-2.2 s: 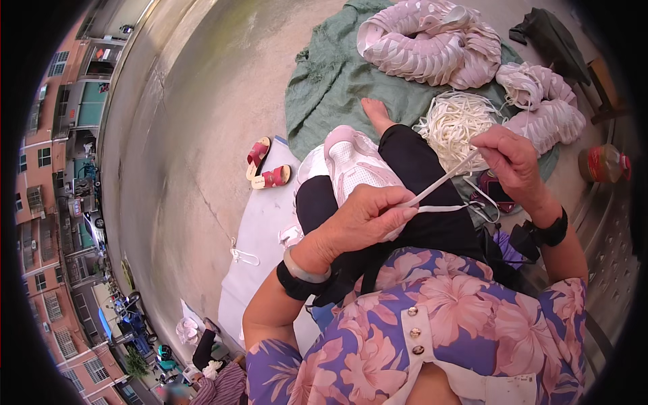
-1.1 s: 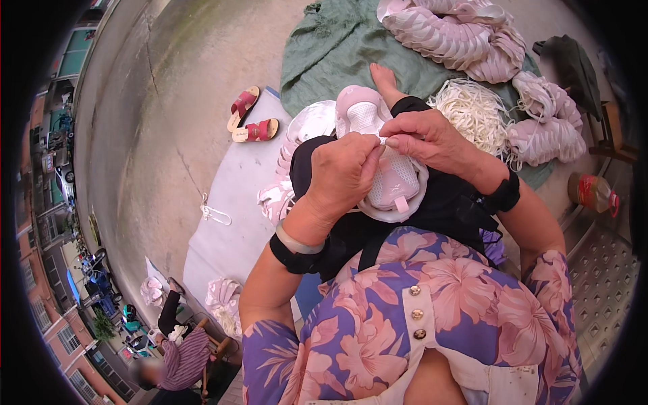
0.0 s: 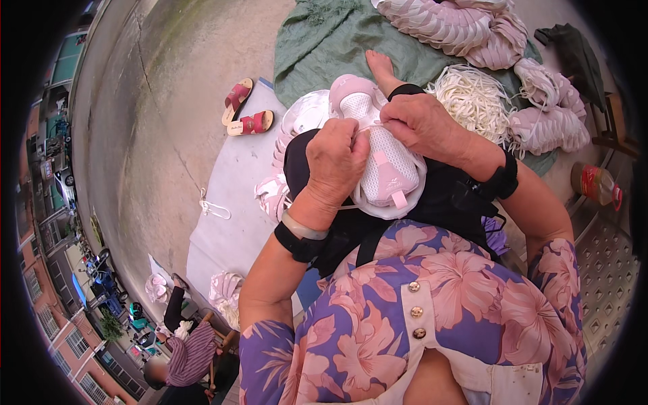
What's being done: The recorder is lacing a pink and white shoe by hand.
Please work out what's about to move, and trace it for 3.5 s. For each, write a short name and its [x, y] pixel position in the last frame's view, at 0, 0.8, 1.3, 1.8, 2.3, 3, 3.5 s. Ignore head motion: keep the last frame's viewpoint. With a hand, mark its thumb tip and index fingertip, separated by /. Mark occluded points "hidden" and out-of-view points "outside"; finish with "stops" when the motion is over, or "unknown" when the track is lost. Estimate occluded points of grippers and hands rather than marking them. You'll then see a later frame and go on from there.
pink and white shoe upper: [377, 150] [377, 151] [379, 160] [380, 160] [377, 164] [378, 164] [376, 155]
white shoelace: [373, 127] [371, 130] [379, 137] [374, 134] [372, 139] [381, 135] [338, 143]
left hand: [362, 132]/[356, 128] [362, 135]/[356, 131] [368, 147]/[360, 138] [363, 147]/[359, 138] [365, 149]/[359, 138] [365, 133]/[358, 136] [229, 191]/[231, 199]
right hand: [392, 123]/[392, 123] [387, 132]/[391, 134] [394, 139]/[394, 135] [388, 129]/[391, 131] [388, 133]/[388, 129] [402, 148]/[394, 125] [400, 141]/[395, 119]

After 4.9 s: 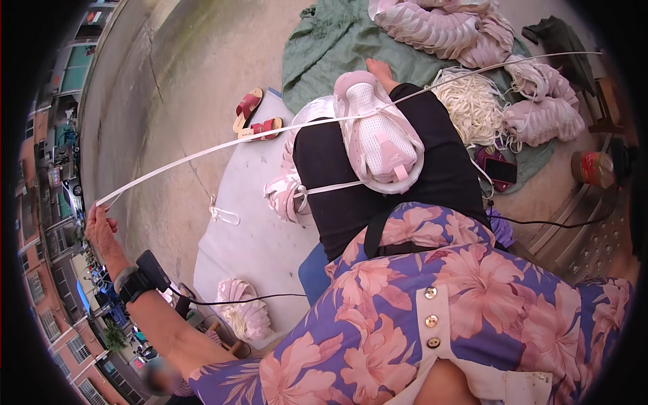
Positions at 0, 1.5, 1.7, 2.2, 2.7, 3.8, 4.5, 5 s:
pink and white shoe upper: [377, 132] [336, 168] [334, 172] [333, 174] [332, 174] [327, 164] stops
white shoelace: [362, 115] [304, 159] [301, 153] [299, 155] [298, 157] [283, 180] [273, 166] [278, 173]
left hand: [121, 313]/[120, 308] [308, 182]/[306, 177] [305, 180]/[301, 175] [304, 176]/[301, 172] [306, 179]/[301, 175] [282, 182]/[287, 184] [285, 166]/[282, 175] [297, 178]/[276, 168]
right hand: [370, 40]/[368, 41] [311, 138]/[312, 142] [312, 145]/[315, 148] [306, 148]/[310, 150] [307, 153]/[304, 148] [309, 180]/[301, 166] [313, 191]/[290, 171] [314, 187]/[293, 170]

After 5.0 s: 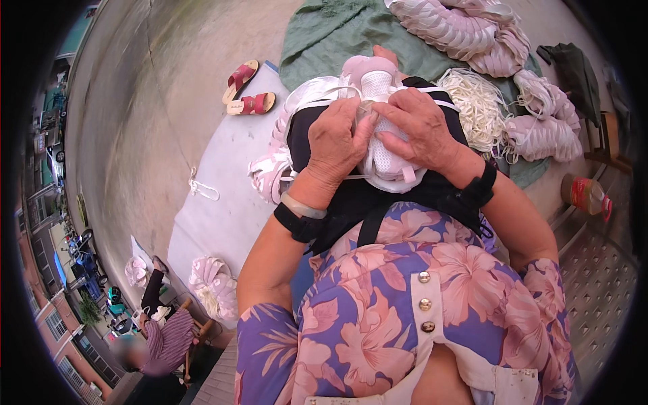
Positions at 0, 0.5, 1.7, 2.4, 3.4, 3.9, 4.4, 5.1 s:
white shoelace: [358, 101] [371, 108] [367, 111] [362, 108] [378, 110] [376, 113] [408, 143] [399, 109]
left hand: [372, 117]/[358, 95] [360, 129]/[355, 121] [363, 125]/[373, 113] [362, 122]/[372, 109] [336, 101]/[336, 79] [328, 100]/[330, 101] [344, 78]/[359, 98] [375, 104]/[368, 98]
right hand: [388, 135]/[379, 107] [385, 142]/[376, 117] [374, 119]/[377, 109] [369, 121]/[373, 120] [428, 134]/[429, 122] [423, 131]/[424, 125] [475, 187]/[479, 193] [409, 120]/[403, 94]

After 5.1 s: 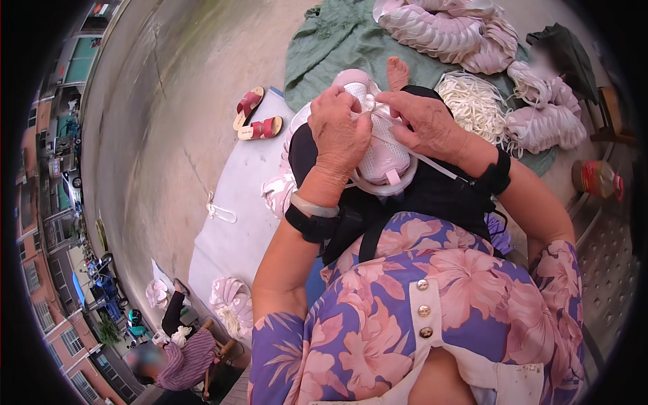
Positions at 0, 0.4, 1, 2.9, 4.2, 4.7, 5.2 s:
white shoelace: [385, 115] [394, 137] [397, 138] [382, 102] [347, 125] [360, 123] [356, 127]
left hand: [362, 114]/[355, 109] [374, 115]/[358, 100] [372, 115]/[353, 101] [373, 111]/[370, 111] [137, 250]/[161, 263] [129, 279]/[159, 291] [132, 302]/[168, 302]
right hand: [396, 124]/[386, 101] [392, 124]/[377, 95] [396, 116]/[390, 105] [391, 110]/[381, 90] [390, 83]/[388, 85] [387, 97]/[388, 97] [375, 101]/[384, 104]

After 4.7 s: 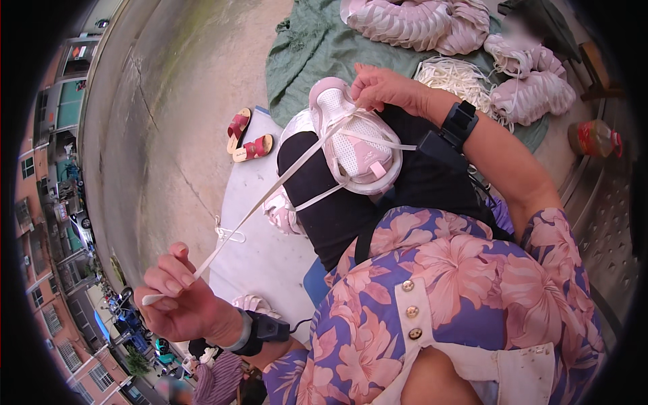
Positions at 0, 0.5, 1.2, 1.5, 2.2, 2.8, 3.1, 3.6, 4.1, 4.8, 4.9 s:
pink and white shoe upper: [354, 137] [353, 136] [357, 135] [358, 135] [355, 134] [356, 136] [358, 136] [361, 139] [330, 147] stops
white shoelace: [324, 140] [321, 144] [333, 137] [334, 137] [334, 142] [335, 157] [340, 166] [335, 172] [327, 182] [319, 130] [322, 127]
left hand: [145, 307]/[172, 314] [150, 324]/[180, 322] [162, 340]/[192, 342] [158, 356]/[193, 346] [187, 371]/[205, 353] [237, 338]/[260, 335] [265, 333]/[282, 338] outside [200, 356]/[196, 340] [263, 164]/[258, 145] [269, 163]/[261, 144]
right hand: [357, 103]/[359, 102] [347, 109]/[358, 110] [345, 91]/[342, 98] [346, 88]/[344, 85] [345, 90]/[342, 91] [348, 88]/[357, 95] [344, 85]/[352, 99] [339, 96]/[346, 106] [409, 155]/[398, 133] unknown

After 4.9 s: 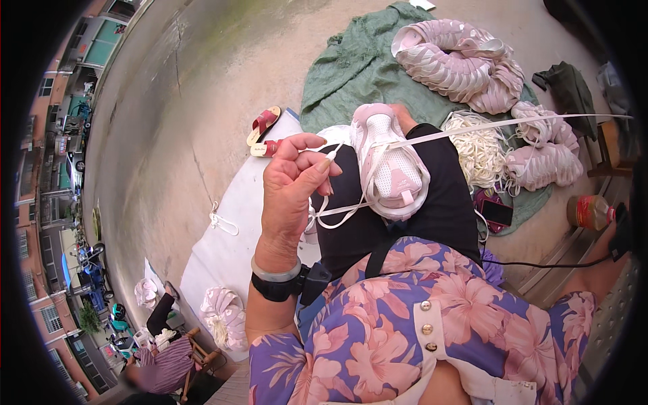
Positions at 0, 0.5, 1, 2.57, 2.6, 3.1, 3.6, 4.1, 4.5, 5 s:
pink and white shoe upper: [390, 162] [390, 162] [390, 162] [390, 162] [390, 162] [390, 162] [376, 158] [371, 160] [366, 165] [377, 159]
white shoelace: [393, 145] [385, 151] [374, 150] [458, 162] [460, 161] [483, 173] [427, 176] [424, 173] [423, 174] [418, 162]
left hand: [327, 160]/[321, 141] [377, 143]/[370, 116] [376, 142]/[369, 123] [446, 225]/[437, 224] [445, 221]/[434, 221] [444, 202]/[434, 206] [450, 217]/[439, 218] [448, 215]/[440, 215] [443, 222]/[444, 220] [438, 220]/[438, 216]
right hand: [606, 88]/[590, 61] [399, 143]/[392, 141] [383, 144]/[371, 145] [467, 90]/[466, 95] [471, 85]/[467, 90] [520, 86]/[522, 95] [388, 146]/[382, 140] [384, 136]/[384, 131] [379, 143]/[377, 142] [384, 124]/[387, 125]

